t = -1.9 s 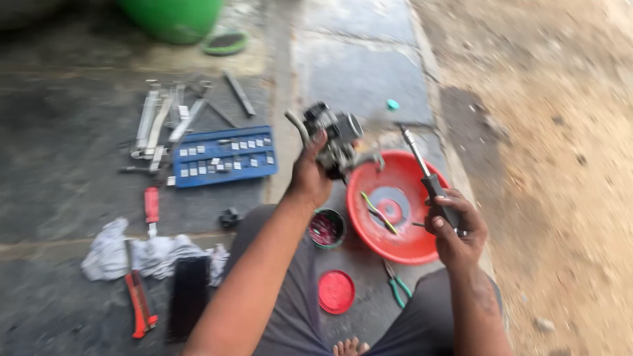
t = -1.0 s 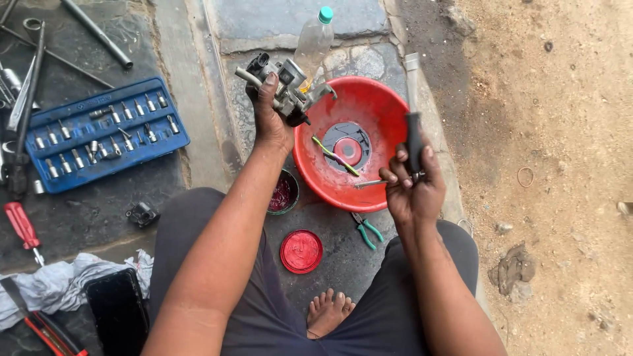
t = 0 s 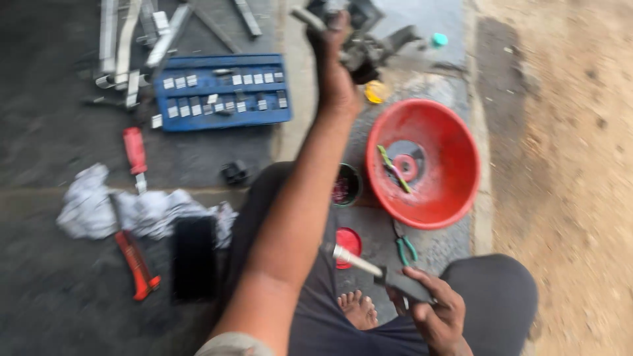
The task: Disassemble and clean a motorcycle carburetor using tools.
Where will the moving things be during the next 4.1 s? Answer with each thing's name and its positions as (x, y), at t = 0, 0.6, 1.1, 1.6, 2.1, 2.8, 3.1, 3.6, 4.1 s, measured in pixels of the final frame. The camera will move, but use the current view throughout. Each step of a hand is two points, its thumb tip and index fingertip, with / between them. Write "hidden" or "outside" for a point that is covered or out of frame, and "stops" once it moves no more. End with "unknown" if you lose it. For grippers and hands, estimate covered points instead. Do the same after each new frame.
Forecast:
metal carburetor: (358, 38) (419, 82) (410, 83) (413, 89) (409, 94) (376, 115) (389, 128) (396, 142) (392, 143)
black-handled socket driver: (388, 278) (193, 157) (191, 168) (156, 124) (147, 155) (261, 175) (503, 167) (481, 160) (464, 153)
thin steel sliding T-bar: hidden hidden hidden (201, 176) (196, 164) stops
red-handled screwdriver: (136, 158) (136, 158) (136, 158) (136, 158) (133, 174) (37, 147) hidden hidden hidden
left hand: (338, 22)/(329, 12) (387, 55)/(385, 54) (405, 68)/(400, 68) (409, 69)/(408, 70) (415, 80)/(408, 72) (380, 94)/(375, 92) (395, 103)/(389, 106) (414, 128)/(392, 116) (412, 129)/(384, 117)
right hand: (421, 309)/(411, 270) (201, 164)/(207, 152) (204, 158)/(218, 150) (230, 192)/(210, 182) (135, 149)/(118, 125) (311, 194)/(283, 156) (518, 187)/(563, 173) (485, 179)/(516, 162) (468, 171)/(492, 152)

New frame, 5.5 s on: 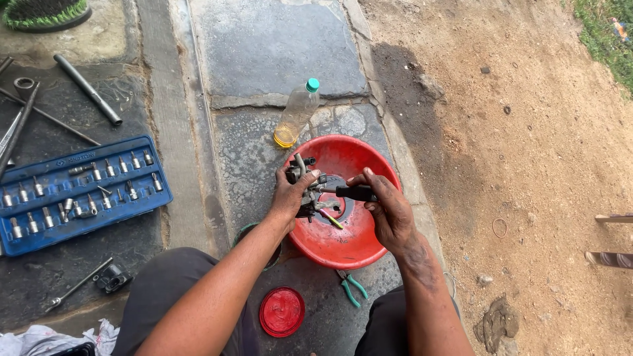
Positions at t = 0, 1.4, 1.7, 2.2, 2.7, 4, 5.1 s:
metal carburetor: (306, 188) (305, 189) (305, 189) (295, 173) (289, 155) (291, 168) (293, 166)
black-handled socket driver: (346, 192) (344, 192) (344, 193) (344, 200) (328, 208) (359, 181) (350, 182)
left hand: (316, 176)/(291, 167) (317, 178)/(294, 170) (315, 179)/(294, 170) (311, 177)/(278, 158) (307, 172)/(277, 141) (298, 165)/(282, 143) (306, 173)/(285, 143)
right hand: (364, 206)/(366, 171) (363, 205)/(358, 183) (359, 206)/(364, 182) (350, 214)/(345, 194) (327, 229)/(326, 200) (361, 197)/(365, 180) (354, 198)/(357, 181)

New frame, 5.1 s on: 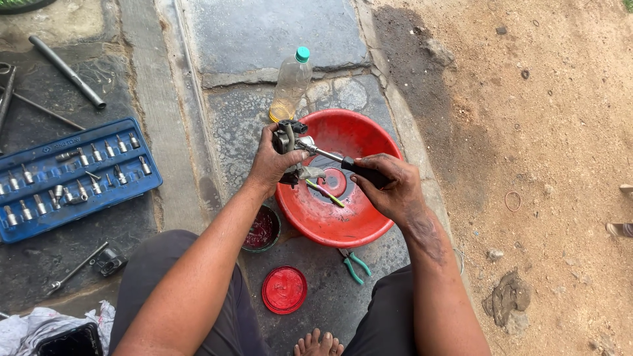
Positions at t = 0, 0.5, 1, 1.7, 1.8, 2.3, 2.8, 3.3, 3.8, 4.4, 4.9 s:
metal carburetor: (292, 148) (283, 138) (280, 136) (286, 132) (285, 133) (282, 128) (285, 128) (255, 123) (287, 143) (297, 153) (294, 154)
black-handled socket driver: (350, 164) (340, 163) (342, 163) (339, 187) (339, 184) (328, 177) (330, 190) (346, 173) (362, 158) (353, 158) (349, 163)
left hand: (305, 156)/(284, 125) (302, 151)/(266, 121) (298, 149)/(263, 118) (304, 153)/(281, 114) (301, 150)/(278, 110) (301, 153)/(282, 106) (304, 152)/(283, 105) (267, 121)/(243, 93) (257, 119)/(300, 128) (265, 121)/(311, 140) (259, 122)/(299, 129)
right hand: (355, 180)/(357, 163) (355, 182)/(345, 166) (351, 181)/(359, 158) (340, 200)/(333, 176) (336, 202)/(335, 166) (328, 209)/(328, 165) (325, 214)/(324, 174) (339, 200)/(341, 157) (340, 174)/(354, 156) (332, 177)/(345, 157) (328, 182)/(341, 162)

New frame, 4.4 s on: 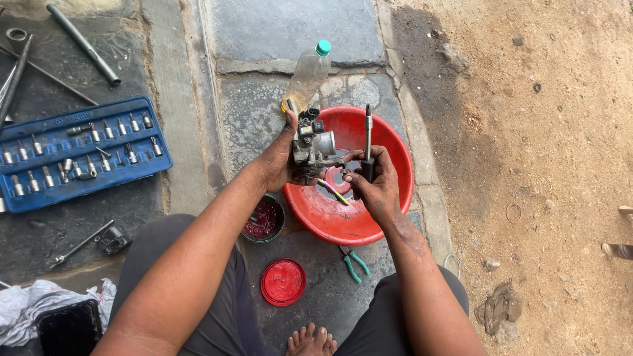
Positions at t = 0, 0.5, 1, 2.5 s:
metal carburetor: (313, 148) (310, 150) (310, 148) (301, 160)
black-handled socket driver: (368, 158) (364, 162) (360, 163) (334, 175)
left hand: (286, 114)/(326, 137) (280, 115)/(315, 126) (284, 114)/(319, 132) (288, 124)/(310, 142)
right hand: (345, 175)/(360, 157) (341, 180)/(356, 161) (339, 182)/(353, 161) (323, 195)/(334, 174)

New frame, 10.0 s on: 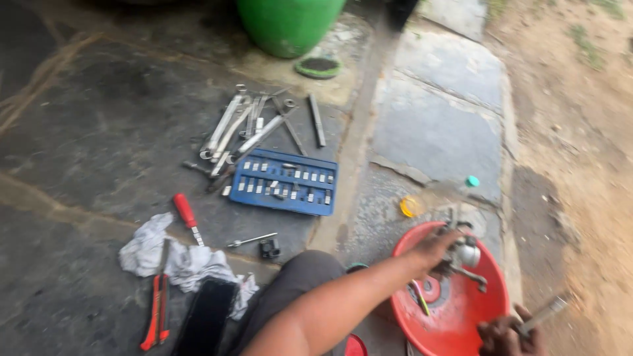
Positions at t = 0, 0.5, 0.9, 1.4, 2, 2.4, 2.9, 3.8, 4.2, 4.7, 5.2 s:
metal carburetor: (459, 253) (440, 246) (443, 252) (444, 244) (439, 249) (441, 253) (441, 255) (443, 243) (445, 237) (453, 243) (439, 233)
black-handled socket driver: (526, 326) (486, 295) (485, 291) (479, 289) (477, 290) (477, 293) (478, 293) (484, 289) (479, 291) (478, 293) (487, 288)
left hand: (467, 232)/(468, 243) (445, 217)/(449, 235) (441, 223)/(450, 239) (427, 193)/(467, 229) (431, 202)/(462, 232) (435, 207)/(464, 234) (436, 209)/(463, 239) (426, 205)/(454, 233) (438, 212)/(450, 215) (450, 239)/(454, 221) (430, 208)/(442, 213)
right hand: (506, 330)/(518, 311) (467, 300)/(485, 276) (465, 296)/(482, 272) (459, 294)/(475, 270) (457, 294)/(469, 271) (459, 294)/(470, 275) (458, 294)/(470, 276) (464, 293)/(479, 270) (461, 294)/(477, 272) (462, 292)/(474, 274) (470, 294)/(486, 270)

